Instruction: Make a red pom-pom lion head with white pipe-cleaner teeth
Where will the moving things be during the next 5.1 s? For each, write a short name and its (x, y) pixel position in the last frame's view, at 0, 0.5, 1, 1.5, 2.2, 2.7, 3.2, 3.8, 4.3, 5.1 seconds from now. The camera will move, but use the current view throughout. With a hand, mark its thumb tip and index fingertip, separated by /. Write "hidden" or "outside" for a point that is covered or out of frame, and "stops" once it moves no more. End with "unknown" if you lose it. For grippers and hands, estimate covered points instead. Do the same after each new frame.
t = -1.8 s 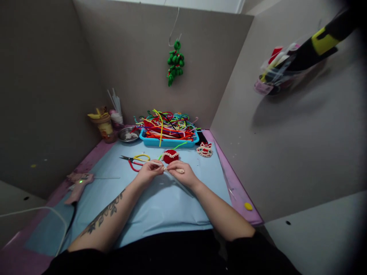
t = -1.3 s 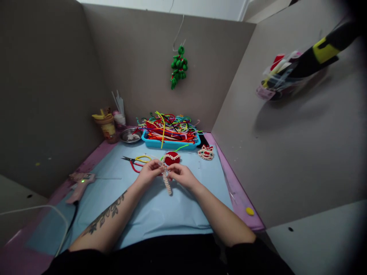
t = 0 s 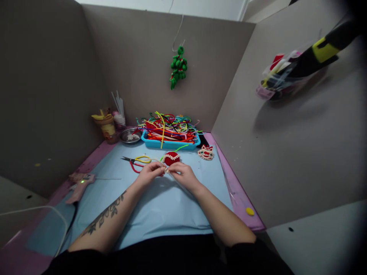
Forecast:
cream coiled pipe cleaner: (168, 171) (172, 177) (161, 162) (161, 162) (168, 160) (166, 164) (175, 189) (165, 167) (165, 162) (167, 163)
thin white plastic stick: hidden (158, 159) (147, 158) (154, 162) (191, 180) (176, 176) (160, 172) hidden hidden hidden
left hand: (165, 169)/(165, 171) (166, 170)/(166, 166) (157, 163)/(152, 157) (159, 166)/(157, 159) (162, 168)/(162, 171) (164, 168)/(164, 172) (163, 172)/(164, 175) (161, 166)/(161, 165) stops
right hand: (170, 171)/(166, 172) (169, 170)/(166, 168) (170, 168)/(166, 167) (164, 166)/(161, 165) (165, 166)/(164, 164) (164, 165)/(164, 168) (167, 175)/(164, 176) (163, 174)/(164, 165) (164, 169)/(162, 166) (164, 168)/(163, 166)

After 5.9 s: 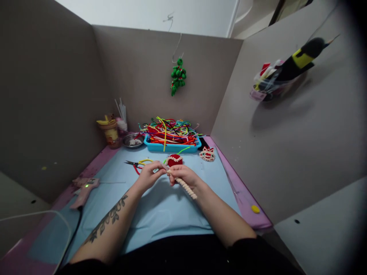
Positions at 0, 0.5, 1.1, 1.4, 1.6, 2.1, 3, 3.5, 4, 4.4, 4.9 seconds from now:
cream coiled pipe cleaner: (183, 184) (185, 184) (173, 160) (170, 162) (167, 168) (172, 185) (173, 162) (188, 187) (183, 185) (177, 188) (181, 188)
thin white plastic stick: (167, 170) (185, 196) hidden hidden hidden (185, 193) (163, 166) (170, 174) hidden hidden hidden
left hand: (166, 170)/(166, 173) (167, 172)/(167, 174) (165, 164)/(164, 164) (165, 167)/(165, 164) (165, 167)/(163, 170) (166, 172)/(165, 174) (167, 169)/(167, 167) (169, 174)/(168, 174) (165, 168)/(168, 166) (168, 168)/(165, 172) (167, 169)/(165, 172)
right hand: (169, 173)/(169, 175) (169, 176)/(168, 180) (166, 166)/(166, 165) (168, 166)/(167, 169) (166, 168)/(167, 172) (167, 175)/(167, 179) (170, 167)/(168, 169) (169, 176)/(172, 179) (169, 170)/(170, 173) (166, 171)/(169, 167) (166, 170)/(168, 175)

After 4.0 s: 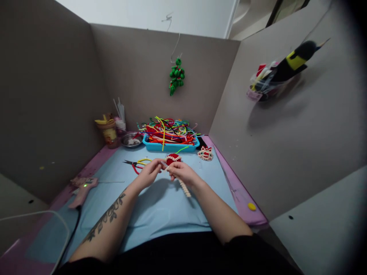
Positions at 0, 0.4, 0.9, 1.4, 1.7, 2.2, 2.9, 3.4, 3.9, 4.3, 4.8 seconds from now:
cream coiled pipe cleaner: (181, 183) (176, 187) (179, 187) (182, 184) (166, 171) (174, 188) (171, 186) (168, 186) (168, 188) (173, 189) (180, 186)
thin white plastic stick: hidden hidden hidden (183, 198) hidden hidden hidden hidden hidden hidden (165, 169)
left hand: (164, 167)/(166, 165) (167, 167)/(164, 171) (166, 168)/(164, 171) (165, 171)/(165, 173) (163, 164)/(160, 169) (164, 167)/(162, 169) (166, 166)/(165, 165) (163, 166)/(161, 154) (163, 165)/(165, 163) (162, 163)/(156, 155) (162, 165)/(156, 157)
right hand: (167, 169)/(169, 172) (165, 170)/(168, 166) (165, 169)/(166, 173) (166, 176)/(164, 179) (163, 172)/(163, 165) (163, 170)/(166, 173) (167, 167)/(167, 171) (166, 169)/(167, 171) (165, 171)/(165, 173) stops

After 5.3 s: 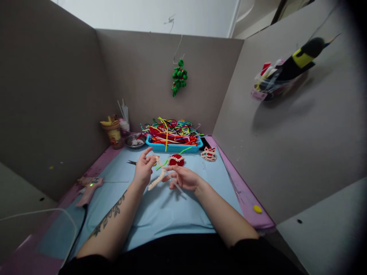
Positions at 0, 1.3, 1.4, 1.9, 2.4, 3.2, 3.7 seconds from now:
cream coiled pipe cleaner: (157, 180) (164, 162) (163, 162) (169, 167) (171, 170) (151, 151) (171, 173)
thin white plastic stick: (177, 186) (186, 175) (185, 175) (189, 176) (189, 176) (182, 154) (210, 174)
left hand: (157, 157)/(152, 150) (166, 163)/(163, 159) (166, 163)/(163, 160) (172, 170)/(170, 164) (172, 174)/(171, 173) (155, 154)/(155, 154) (172, 172)/(172, 175)
right hand: (170, 167)/(166, 171) (174, 165)/(172, 164) (174, 166)/(172, 164) (174, 167)/(171, 166) (171, 171)/(170, 173) (189, 163)/(186, 161) (173, 171)/(170, 162)

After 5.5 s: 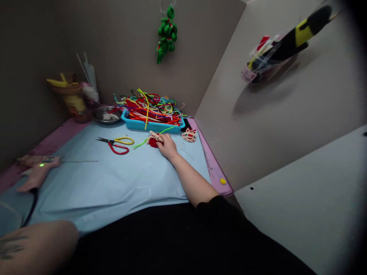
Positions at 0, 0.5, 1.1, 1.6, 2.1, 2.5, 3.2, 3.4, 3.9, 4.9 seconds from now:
cream coiled pipe cleaner: (156, 137) (156, 137) (168, 128) (154, 138) (149, 141) (149, 141) stops
red lion head with cream trim: (154, 142) (155, 142) (160, 133) (149, 138) (151, 135) (152, 135) (146, 134) (148, 134) (152, 134) (151, 135)
right hand: (158, 143)/(157, 137) (160, 140)/(157, 138) (166, 134)/(165, 133) (160, 140)/(156, 140) (156, 144)/(152, 140) (156, 143)/(152, 140) (158, 144)/(155, 141) (155, 144)/(153, 142) (156, 142)/(155, 142) (155, 140)/(155, 141)

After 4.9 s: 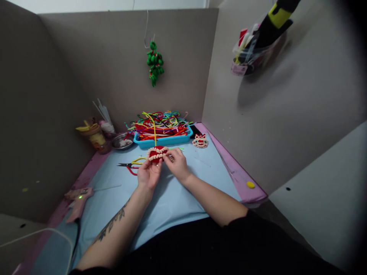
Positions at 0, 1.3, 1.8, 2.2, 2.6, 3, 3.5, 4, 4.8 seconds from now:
right hand: (165, 156)/(165, 157) (167, 153)/(169, 152) (166, 156)/(169, 154) (165, 158)/(165, 153) (159, 166)/(157, 157) (163, 160)/(163, 159) (161, 160)/(162, 160) (163, 161)/(163, 157) (168, 155)/(169, 154)

